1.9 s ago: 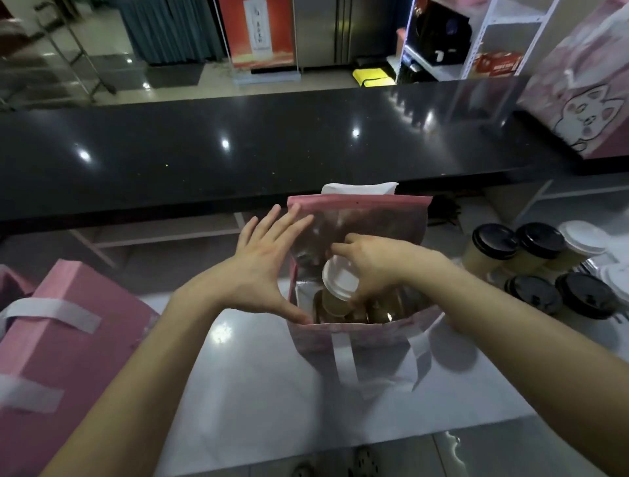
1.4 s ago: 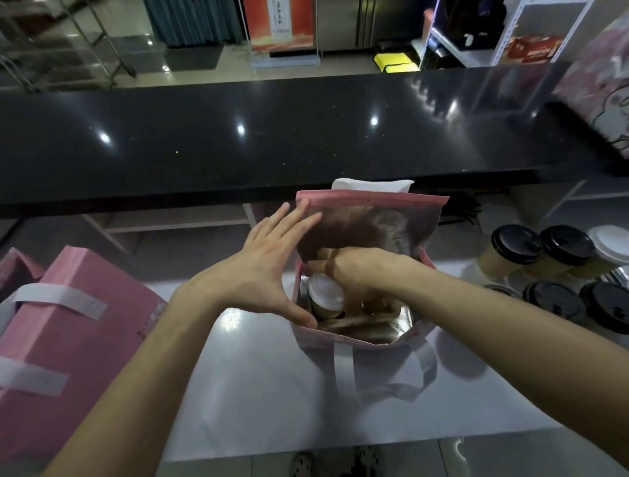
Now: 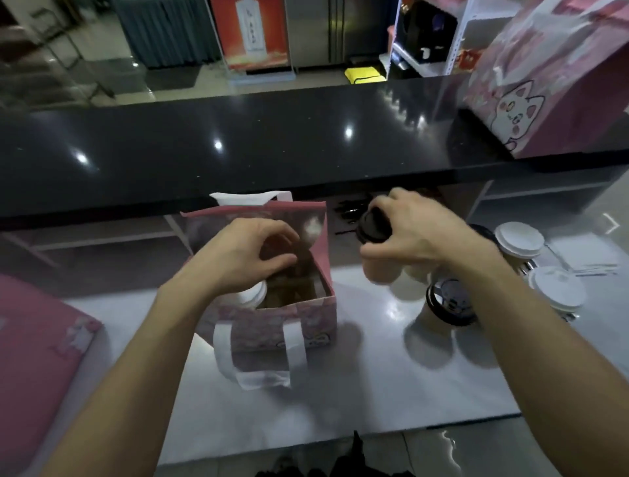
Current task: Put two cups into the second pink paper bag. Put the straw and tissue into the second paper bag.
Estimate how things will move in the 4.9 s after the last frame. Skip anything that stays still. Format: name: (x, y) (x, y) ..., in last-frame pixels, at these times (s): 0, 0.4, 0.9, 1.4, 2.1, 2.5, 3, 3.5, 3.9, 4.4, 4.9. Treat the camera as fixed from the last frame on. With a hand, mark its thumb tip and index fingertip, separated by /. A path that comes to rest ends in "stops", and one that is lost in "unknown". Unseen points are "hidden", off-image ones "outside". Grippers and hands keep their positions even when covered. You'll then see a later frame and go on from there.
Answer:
pink cat-print bag with white handles: (267, 290) (263, 294) (251, 284) (261, 280) (265, 287) (485, 263) stops
paper cup with black lid: (379, 248) (282, 226) (268, 248) (287, 271) (287, 291) (296, 289) (296, 289) hidden hidden hidden hidden
wrapped black straws: hidden hidden hidden hidden hidden hidden hidden (552, 280) (548, 279) (593, 231) (552, 237)
left hand: (294, 257)/(300, 238) (258, 268)/(258, 218) (254, 297)/(246, 196) (243, 306)/(235, 207) (246, 311)/(238, 208) (242, 273)/(249, 227) (399, 234)/(403, 202) (484, 234)/(466, 210) (515, 234)/(496, 215) (567, 207)/(569, 213) (529, 201)/(527, 205)
right hand: (358, 250)/(373, 218) (274, 205)/(270, 180) (266, 272)/(265, 226) (295, 286)/(275, 238) (290, 306)/(281, 260) (272, 275)/(271, 234) (455, 242)/(456, 210) (562, 255)/(563, 254) (542, 277)/(558, 281) (574, 232)/(578, 234) (546, 272)/(560, 277)

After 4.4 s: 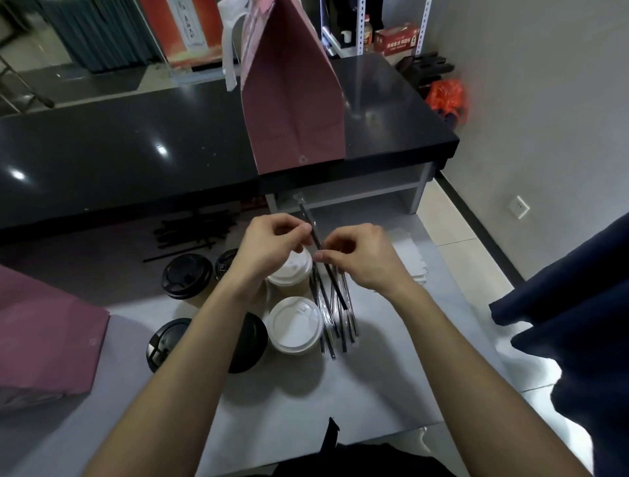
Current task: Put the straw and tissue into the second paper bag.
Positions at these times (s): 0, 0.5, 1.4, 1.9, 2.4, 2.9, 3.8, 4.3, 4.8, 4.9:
wrapped black straws: (323, 256) (303, 261) (328, 250) (319, 250) (320, 240) (333, 221) (314, 213) (277, 212) (188, 210) (148, 201)
white paper tissues: (408, 254) (408, 254) (408, 254) (408, 254) (385, 254) (365, 244) (358, 236) (333, 217) (211, 230) (180, 237)
left hand: (308, 227)/(311, 233) (282, 220)/(285, 224) (332, 228)/(321, 232) (315, 220)/(313, 226) (325, 213)/(324, 220) (360, 228)/(354, 217) (339, 227)/(336, 222) (288, 183)/(299, 198) (181, 183)/(204, 190) (148, 188)/(174, 192)
right hand: (312, 257)/(320, 257) (359, 287)/(365, 293) (335, 240)/(341, 250) (351, 280)/(353, 294) (386, 264)/(389, 267) (382, 222)/(377, 224) (371, 213)/(367, 223) (351, 210)/(346, 211) (207, 226)/(216, 230) (183, 226)/(193, 233)

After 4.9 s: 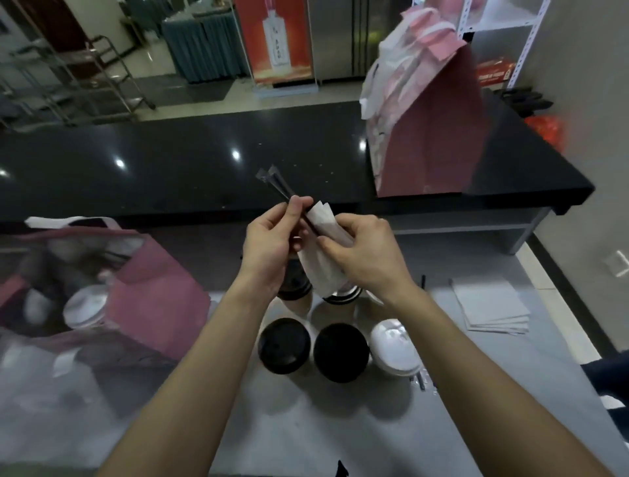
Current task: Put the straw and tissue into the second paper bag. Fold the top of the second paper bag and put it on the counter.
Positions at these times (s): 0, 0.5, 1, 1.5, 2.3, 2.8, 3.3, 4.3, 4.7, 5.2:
pink cat-print bag with white handles: (108, 300) (108, 300) (113, 307) (98, 315) (114, 300) (119, 298) (131, 309) (143, 307) (143, 303) (135, 302)
wrapped black straws: (300, 211) (32, 177) (92, 268) hidden hidden hidden hidden hidden hidden hidden
white paper tissues: (324, 248) outside outside hidden hidden hidden hidden hidden hidden hidden
left hand: (299, 200)/(313, 205) (1, 234)/(4, 228) (47, 319)/(51, 241) (25, 300)/(42, 245) (19, 309)/(57, 270) (37, 290)/(58, 257) (57, 291)/(57, 248) (77, 303)/(81, 261) (88, 327)/(98, 304) (64, 305)/(80, 278)
right hand: (320, 237)/(327, 244) (59, 216)/(66, 214) (119, 263)/(119, 267) (95, 265)/(104, 256) (119, 312)/(146, 275) (123, 290)/(163, 255) (157, 288)/(152, 264) (157, 287)/(157, 270) (143, 287)/(148, 266) (157, 287)/(151, 258)

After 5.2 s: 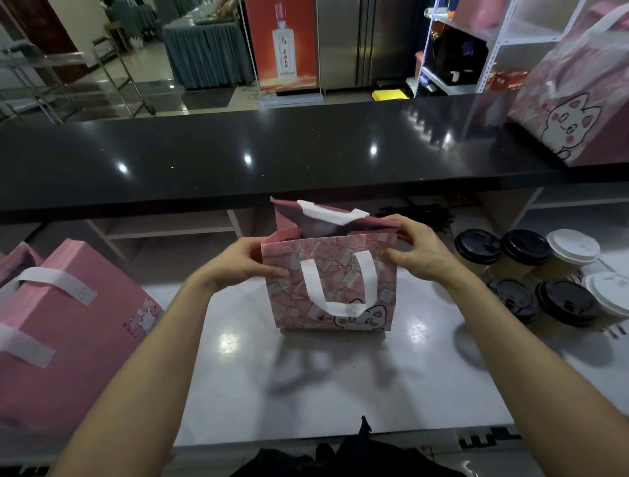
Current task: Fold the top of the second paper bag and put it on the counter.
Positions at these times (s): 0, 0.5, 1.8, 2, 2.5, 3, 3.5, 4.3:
left hand: (290, 272)/(293, 248) (287, 249)/(284, 225) (280, 237)/(279, 229) (294, 239)/(281, 233) (297, 243)/(289, 238) (309, 243)/(302, 241) (321, 251)/(307, 232) (321, 253)/(320, 237)
right hand: (378, 253)/(373, 225) (379, 248)/(375, 223) (385, 238)/(386, 221) (376, 244)/(386, 233) (381, 234)/(378, 234) (373, 239)/(374, 240) (376, 228)/(375, 230) (355, 248)/(353, 221)

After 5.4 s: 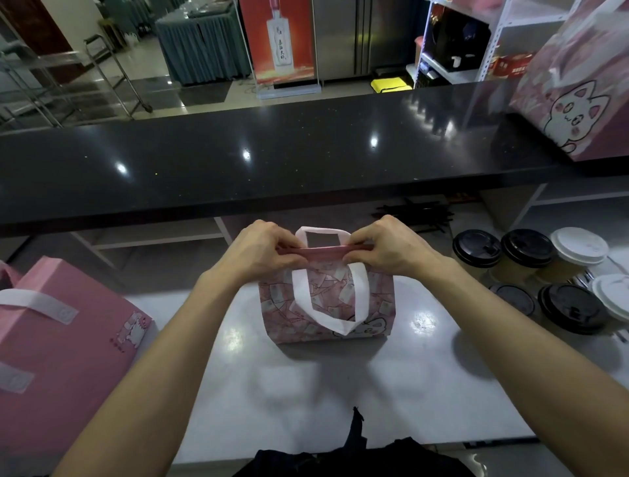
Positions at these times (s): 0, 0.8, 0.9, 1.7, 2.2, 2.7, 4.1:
pink cat-print bag with white handles: (327, 292) (320, 291) (320, 291) (297, 308) (304, 303) (398, 187) (498, 107)
left hand: (307, 262)/(307, 253) (239, 253)/(278, 237) (239, 247)/(264, 221) (256, 402)/(249, 338) (275, 388)/(263, 318) (372, 289)/(352, 193) (509, 154)/(487, 91)
right hand: (346, 258)/(343, 251) (371, 252)/(365, 244) (372, 255)/(366, 244) (344, 337)/(332, 324) (299, 398)/(342, 306) (423, 300)/(477, 177) (559, 226)/(550, 197)

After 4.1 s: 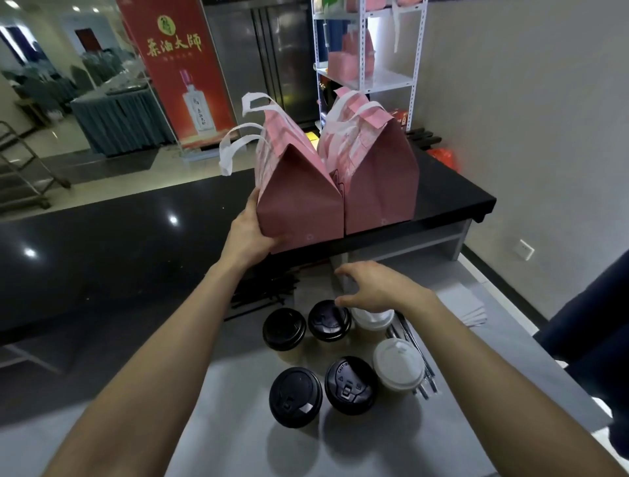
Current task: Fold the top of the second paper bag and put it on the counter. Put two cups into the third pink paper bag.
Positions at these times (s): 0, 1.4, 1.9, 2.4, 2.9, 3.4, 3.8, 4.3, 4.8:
pink cat-print bag with white handles: (297, 187) hidden hidden (308, 175) stops
pink cat-print bag with white handles: outside outside outside outside outside outside (140, 430) (190, 395) (176, 401)
paper cup with black lid: (286, 334) (286, 334) (286, 334) (286, 334) (286, 334) (286, 334) (286, 334) (286, 334) (251, 308)
left hand: (289, 238)/(258, 185) outside outside outside outside (18, 431)/(51, 376) (84, 361)/(82, 345) (120, 323)/(112, 320) (109, 358)/(88, 346)
right hand: (336, 301)/(339, 268) outside outside outside outside (139, 384)/(128, 370) (184, 358)/(177, 330) (257, 297)/(244, 288) (228, 323)/(257, 271)

